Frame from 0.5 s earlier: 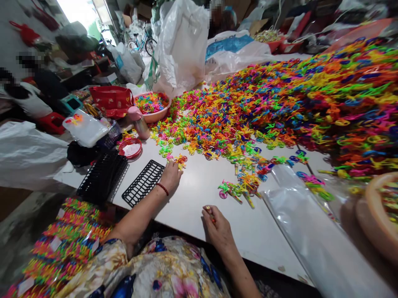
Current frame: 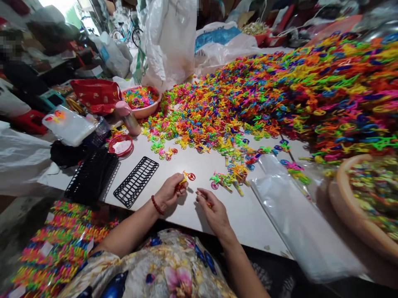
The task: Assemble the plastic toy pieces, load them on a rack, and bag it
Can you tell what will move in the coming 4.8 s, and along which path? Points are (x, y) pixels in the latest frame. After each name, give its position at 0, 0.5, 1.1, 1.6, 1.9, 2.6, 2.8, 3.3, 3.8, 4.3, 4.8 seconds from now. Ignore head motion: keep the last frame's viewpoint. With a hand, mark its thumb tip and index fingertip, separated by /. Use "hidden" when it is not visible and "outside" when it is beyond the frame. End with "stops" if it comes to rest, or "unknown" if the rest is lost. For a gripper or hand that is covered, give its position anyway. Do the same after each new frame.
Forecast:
yellow toy bicycle with red wheels: (187, 180) (196, 192) (197, 193) (197, 191) (196, 190) (196, 187) (198, 192) (198, 192) (198, 193) (208, 180) (202, 169)
left hand: (185, 175)/(183, 181) (195, 186)/(194, 193) (194, 186)/(194, 194) (193, 187)/(194, 194) (193, 187)/(193, 195) (194, 185)/(193, 193) (195, 187)/(195, 194) (195, 188)/(195, 196) (195, 189)/(195, 197) (186, 170)/(186, 173) (176, 156)/(175, 154)
right hand: (198, 195)/(196, 190) (199, 197)/(196, 197) (198, 200)/(199, 197) (201, 200)/(201, 196) (200, 203)/(199, 197) (202, 200)/(202, 196) (202, 200)/(202, 196) (202, 200)/(203, 197) (201, 202)/(200, 198) (212, 196)/(214, 187) (203, 195)/(198, 198)

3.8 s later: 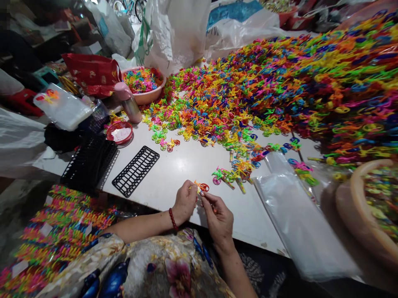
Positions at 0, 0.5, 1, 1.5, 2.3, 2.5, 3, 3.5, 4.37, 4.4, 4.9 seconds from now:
yellow toy bicycle with red wheels: (200, 188) (212, 175) (206, 164) stops
yellow toy bicycle with red wheels: (173, 145) (173, 145) (178, 148) (192, 180) (194, 186) (194, 186) (198, 187) (198, 182) stops
pink toy bicycle with green wheels: (163, 143) (163, 143) (163, 143) (163, 143) (163, 143) (163, 143) (163, 143) (181, 151) (180, 161) (180, 163) (183, 178)
left hand: (197, 183)/(196, 191) (189, 164)/(188, 166) (178, 148)/(177, 145) (196, 177)/(191, 177) (193, 178)/(194, 181) (191, 179)/(192, 181) (184, 167)/(185, 166) (175, 152)/(177, 152) (181, 162)/(182, 157) (181, 163)/(183, 157) (185, 165)/(182, 172)
right hand: (203, 197)/(202, 193) (215, 192)/(217, 182) (206, 191)/(200, 193) (202, 189)/(204, 185) (198, 193)/(198, 188) (197, 195)/(196, 189) (204, 193)/(201, 185) (232, 155)/(236, 152) (207, 173)/(208, 172) (205, 175)/(207, 175) (193, 181)/(193, 179)

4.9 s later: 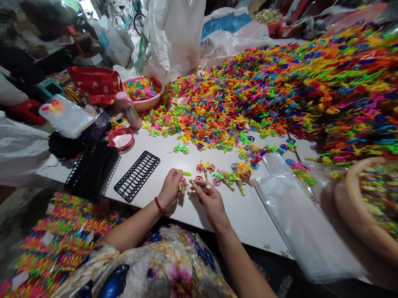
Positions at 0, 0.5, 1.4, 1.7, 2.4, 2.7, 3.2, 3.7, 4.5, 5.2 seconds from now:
pink toy bicycle with green wheels: (183, 180) (188, 183) (194, 186) (192, 199) stops
green toy bicycle with green wheels: (181, 148) (181, 148) (181, 148) (182, 148) (188, 179) (190, 180) (189, 181) (191, 186) (193, 186) (201, 186)
left hand: (185, 169)/(183, 175) (188, 172)/(185, 180) (193, 176)/(189, 184) (182, 153)/(185, 148) (190, 186)/(189, 173) (190, 180)/(187, 173) (190, 177)/(186, 175) (191, 179)/(190, 177) (191, 182)/(191, 181) (199, 160)/(200, 156)
right hand: (194, 184)/(194, 182) (195, 185)/(193, 184) (194, 194)/(190, 190) (206, 191)/(206, 185) (195, 187)/(193, 180) (194, 190)/(190, 181) (197, 188)/(196, 182) (195, 190)/(194, 188) (194, 195)/(190, 198) (251, 155)/(251, 156)

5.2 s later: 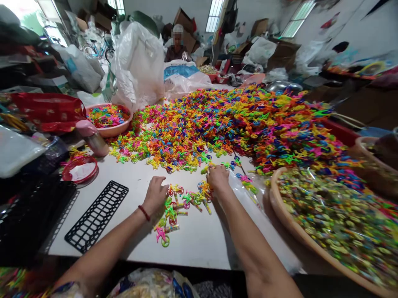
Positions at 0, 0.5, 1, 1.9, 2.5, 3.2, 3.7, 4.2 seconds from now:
yellow toy bicycle with dark blue wheels: hidden (155, 165) (158, 194) (148, 210) (159, 214) (160, 207) (161, 196) (161, 196)
left hand: (167, 184)/(168, 180) (161, 163)/(158, 166) (158, 198)/(156, 197) (148, 199)/(148, 199) (159, 203)/(157, 203) (159, 198)/(158, 196) (157, 167)/(156, 166) (147, 171)/(144, 168)
right hand: (210, 174)/(211, 174) (211, 169)/(210, 165) (163, 193)/(164, 188) (163, 212)/(159, 213) (162, 215)/(162, 218) (160, 216)/(155, 214) (189, 170)/(189, 169) (186, 174)/(185, 173)

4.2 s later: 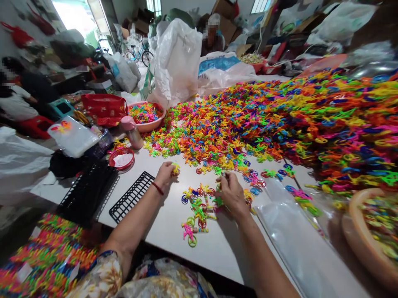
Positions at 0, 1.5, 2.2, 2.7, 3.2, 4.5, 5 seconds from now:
yellow toy bicycle with green wheels: (175, 171) (189, 210) (194, 207) hidden hidden hidden hidden
left hand: (177, 167)/(174, 164) (191, 196)/(188, 202) (195, 199)/(190, 206) (198, 204)/(197, 198) outside outside outside
right hand: (221, 176)/(219, 175) (196, 213)/(193, 206) (196, 220)/(190, 214) (361, 271)/(368, 250) outside outside outside

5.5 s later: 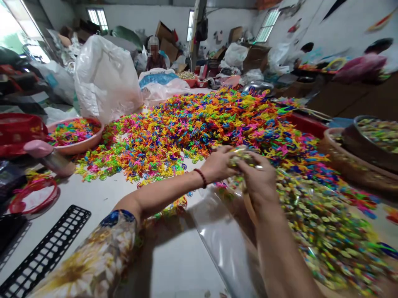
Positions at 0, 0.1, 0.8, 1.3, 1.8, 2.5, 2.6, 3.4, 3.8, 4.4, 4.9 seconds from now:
pink toy bicycle with green wheels: (121, 268) (121, 268) (121, 268) (123, 262) (155, 241) (155, 241) (155, 241) (155, 241) (155, 241) (155, 241) hidden
yellow toy bicycle with light blue wheel: hidden hidden hidden hidden hidden (120, 197) (115, 206) (88, 260) (89, 268) (112, 250) (127, 229)
orange toy bicycle with blue wheel: hidden hidden hidden hidden hidden hidden hidden (101, 206) (101, 206) (101, 206) (109, 206)
handful of small candy tubes: (241, 160) (213, 158) (182, 170) (174, 171) stops
left hand: (238, 171)/(240, 157) (211, 168)/(214, 157) (176, 177)/(180, 157) (127, 273)/(124, 215) (144, 198)/(144, 192) (122, 198)/(115, 193) (118, 203)/(112, 201) (92, 240)/(98, 243) (96, 248)/(102, 251) (111, 223)/(114, 229) (120, 205)/(115, 204)
right hand: (236, 158)/(241, 152) (212, 157)/(215, 152) (186, 164)/(186, 161) (191, 153)/(194, 156) (146, 224)/(154, 211) (104, 263)/(115, 252) (105, 262)/(117, 248) (90, 273)/(103, 258) (97, 271)/(104, 270) (119, 255)/(125, 250) (115, 255)/(123, 253)

